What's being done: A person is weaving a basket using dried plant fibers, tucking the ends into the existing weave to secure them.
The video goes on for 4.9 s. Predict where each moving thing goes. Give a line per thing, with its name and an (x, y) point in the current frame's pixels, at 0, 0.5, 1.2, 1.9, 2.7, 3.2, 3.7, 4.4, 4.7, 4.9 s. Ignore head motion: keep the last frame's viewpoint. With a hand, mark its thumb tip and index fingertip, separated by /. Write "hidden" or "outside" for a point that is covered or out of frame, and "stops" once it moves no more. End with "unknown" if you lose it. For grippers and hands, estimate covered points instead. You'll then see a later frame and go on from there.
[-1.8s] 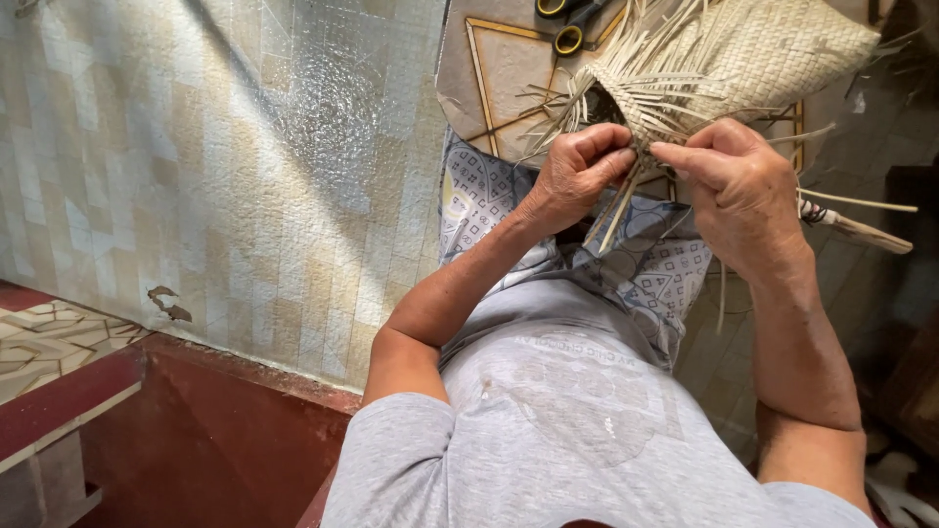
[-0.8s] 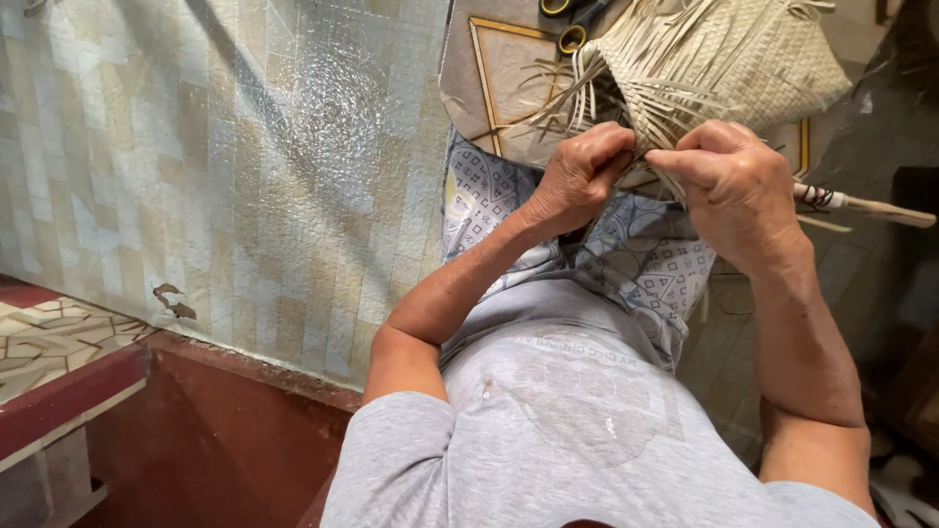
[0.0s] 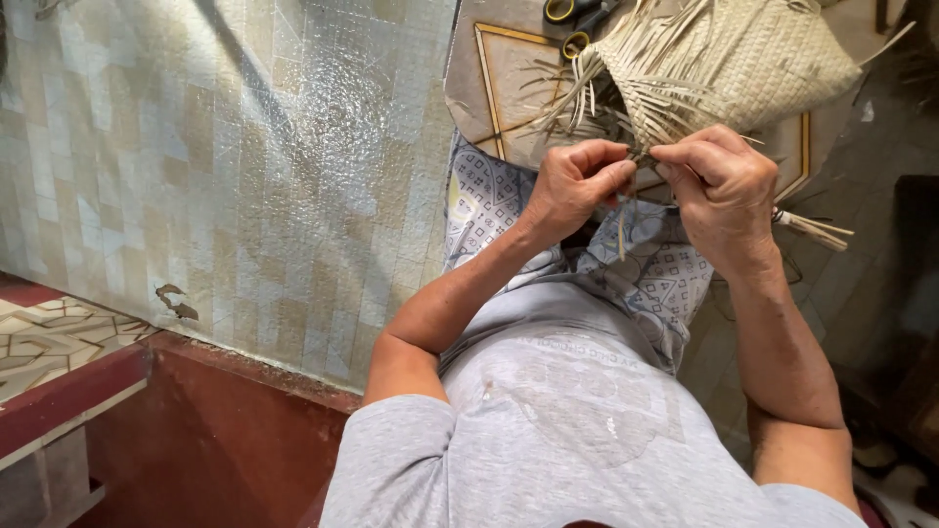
wooden-handled weaving awl: (782, 217) (801, 215) (799, 213) (802, 213) (813, 213) (807, 216) (798, 218) stops
left hand: (629, 171)/(635, 163) (608, 155)/(610, 139) (626, 156)/(627, 142) (625, 181)/(639, 137) (618, 162)/(609, 134) (633, 176)/(640, 160) (632, 165)/(632, 154) (616, 168)/(626, 150) (621, 169)/(618, 160) (630, 171)/(623, 163)
right hand: (661, 165)/(655, 151) (669, 163)/(662, 152) (669, 163)/(662, 152) (675, 158)/(666, 147) (680, 161)/(671, 149) (672, 165)/(666, 149) stops

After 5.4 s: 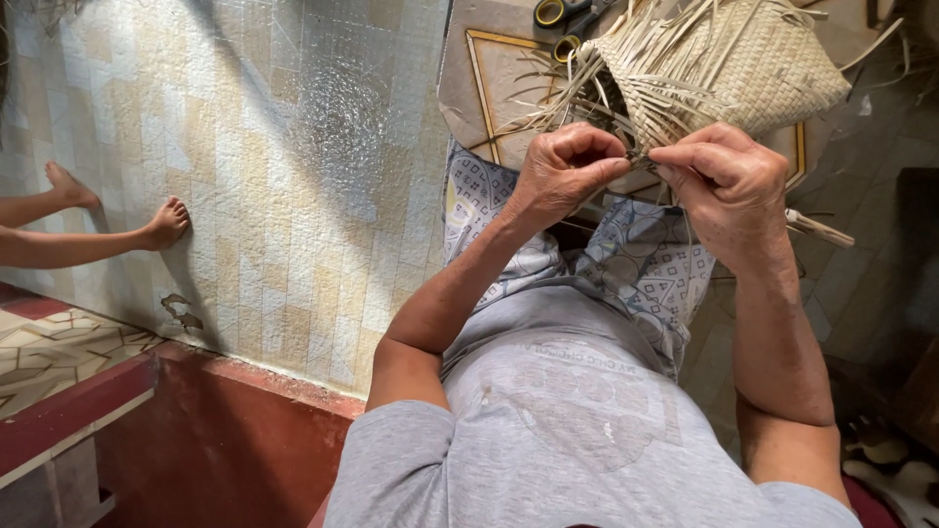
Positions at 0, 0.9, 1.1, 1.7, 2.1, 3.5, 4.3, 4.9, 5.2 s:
wooden-handled weaving awl: (792, 217) (781, 217) (778, 217) (794, 217) (793, 217) (781, 224) (770, 223) (757, 235) (754, 236)
left hand: (625, 171)/(622, 162) (615, 166)/(622, 132) (596, 159)/(623, 135) (582, 147)/(589, 133) (627, 168)/(636, 151) (621, 169)/(618, 164) (615, 166)/(621, 147) (601, 147)/(619, 143) (629, 173)/(618, 154)
right hand: (657, 165)/(653, 154) (653, 164)/(640, 150) (654, 170)/(641, 153) (662, 167)/(652, 152) (663, 172)/(652, 158) (653, 173)/(644, 156) (657, 172)/(635, 154) (657, 165)/(627, 142) (652, 161)/(624, 137)

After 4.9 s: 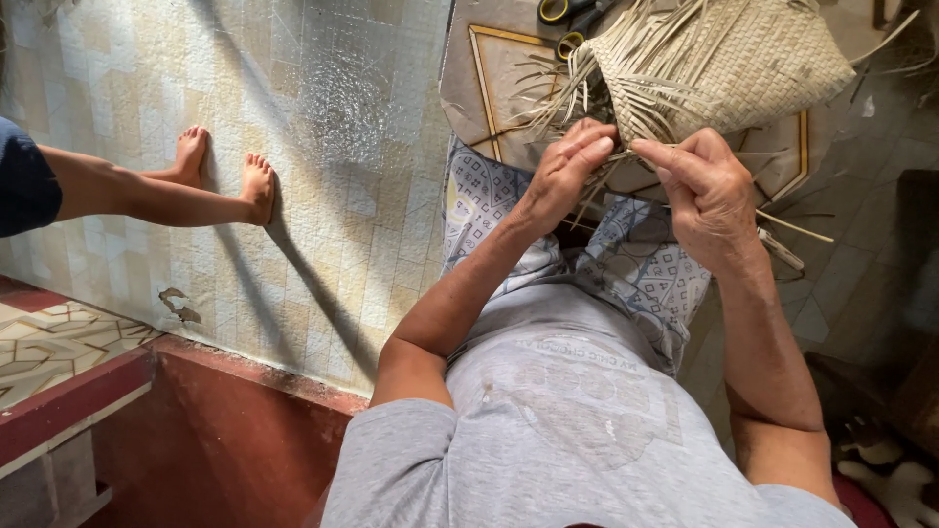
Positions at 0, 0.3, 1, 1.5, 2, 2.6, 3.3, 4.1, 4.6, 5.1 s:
woven straw basket: (714, 67) (714, 67) (707, 60) (700, 59) (710, 59) (725, 63) (741, 94) stops
wooden-handled weaving awl: (764, 236) (761, 237) (768, 242) (770, 246) (795, 259) (807, 229) (802, 248) (813, 258) (805, 240) (789, 230)
left hand: (606, 144)/(624, 141) (634, 171)/(623, 152) (618, 153)/(611, 135) (610, 145)/(605, 129) (596, 128)/(603, 117) (640, 148)/(627, 161) (619, 128)/(625, 140) (629, 149)/(630, 149) stops
right hand: (663, 164)/(633, 140) (658, 160)/(631, 135) (663, 181)/(643, 161) (662, 187)/(636, 171) (681, 189)/(660, 168) (670, 163)/(646, 147) (683, 179)/(659, 152) (687, 177)/(664, 155) (681, 176)/(661, 154) (671, 173)/(662, 160)

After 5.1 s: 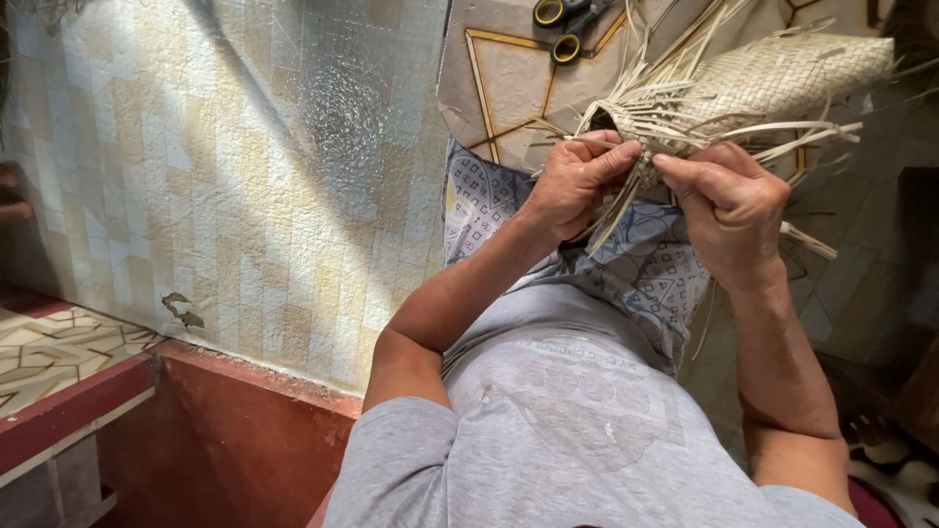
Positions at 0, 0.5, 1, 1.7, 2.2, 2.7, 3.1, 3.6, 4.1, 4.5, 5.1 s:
woven straw basket: (734, 91) (737, 84) (734, 79) (729, 79) (727, 78) (724, 70) (712, 69) (700, 69) (702, 57) (711, 50) (712, 67)
wooden-handled weaving awl: (786, 229) (796, 226) (792, 221) (793, 232) (788, 222) (775, 226) (762, 236) (760, 237) (763, 255) (745, 252) (722, 248)
left hand: (628, 148)/(634, 151) (619, 177)/(640, 149) (628, 170)/(630, 158) (623, 170)/(621, 165) (623, 166)/(623, 157) (611, 153)/(618, 129) (612, 160)/(614, 152) (621, 155)/(614, 152) (618, 127)/(607, 136) (625, 131)/(618, 135) (622, 174)/(617, 157)
right hand: (668, 174)/(658, 160) (680, 173)/(663, 157) (658, 173)/(655, 156) (659, 177)/(656, 160) (655, 172)/(651, 158) (657, 166)/(641, 147) (654, 167)/(639, 142) (664, 169)/(621, 145) (687, 185)/(643, 154) (710, 181)/(731, 141) (656, 163)/(672, 157)

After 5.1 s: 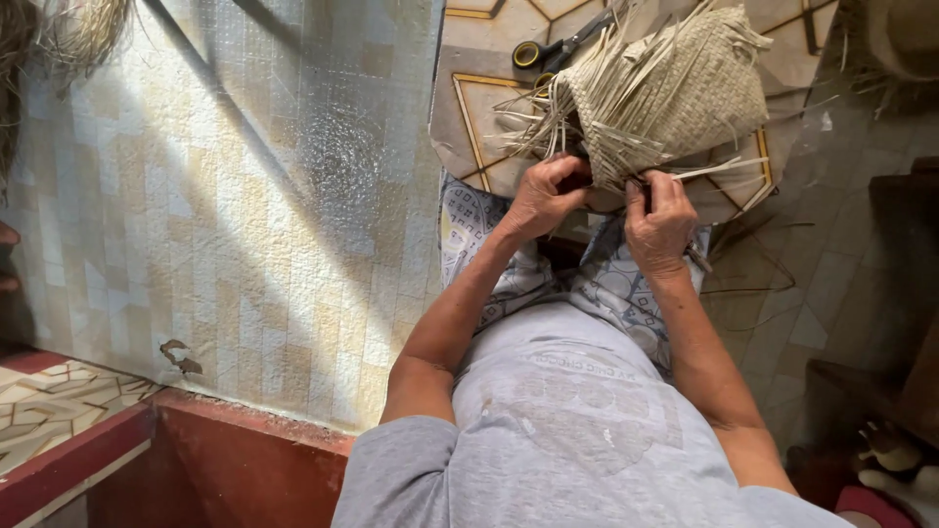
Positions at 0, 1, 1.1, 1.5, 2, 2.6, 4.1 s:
woven straw basket: (668, 95) (655, 98) (656, 98) (665, 99) (660, 96) (660, 101) (695, 117)
wooden-handled weaving awl: (695, 258) (693, 249) (694, 248) (692, 249) (694, 254) (696, 254) (681, 342)
left hand: (597, 195)/(590, 179) (585, 183)/(579, 182) (578, 190)/(571, 189) (519, 230)/(514, 233) (569, 161)/(582, 155) (565, 186)/(593, 149) (611, 189)/(609, 171)
right hand: (627, 183)/(641, 177) (613, 179)/(628, 177) (616, 177)/(630, 178) (622, 176)/(639, 178) (623, 184)/(637, 190) (626, 181)/(637, 190) (568, 391)/(526, 370)

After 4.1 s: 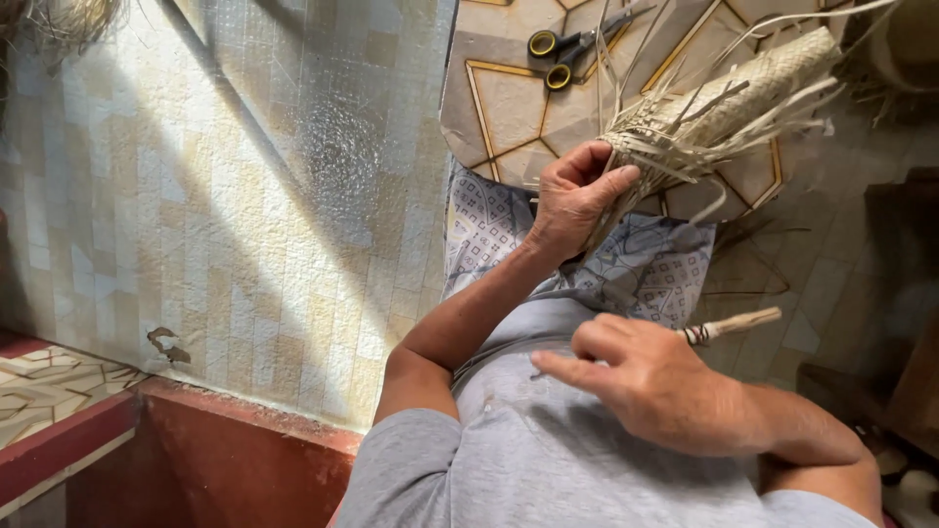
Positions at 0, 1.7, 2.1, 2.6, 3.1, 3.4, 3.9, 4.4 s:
wooden-handled weaving awl: (700, 333) (804, 210) (801, 216) (833, 240) (824, 229) (813, 235) (812, 231) (814, 225)
right hand: (580, 381)/(539, 359) (682, 180)/(662, 146) (674, 178)/(669, 137) (688, 196)/(683, 194) (693, 185)/(658, 168) (692, 189)/(656, 168) (688, 185)/(651, 170) (682, 187)/(652, 168)

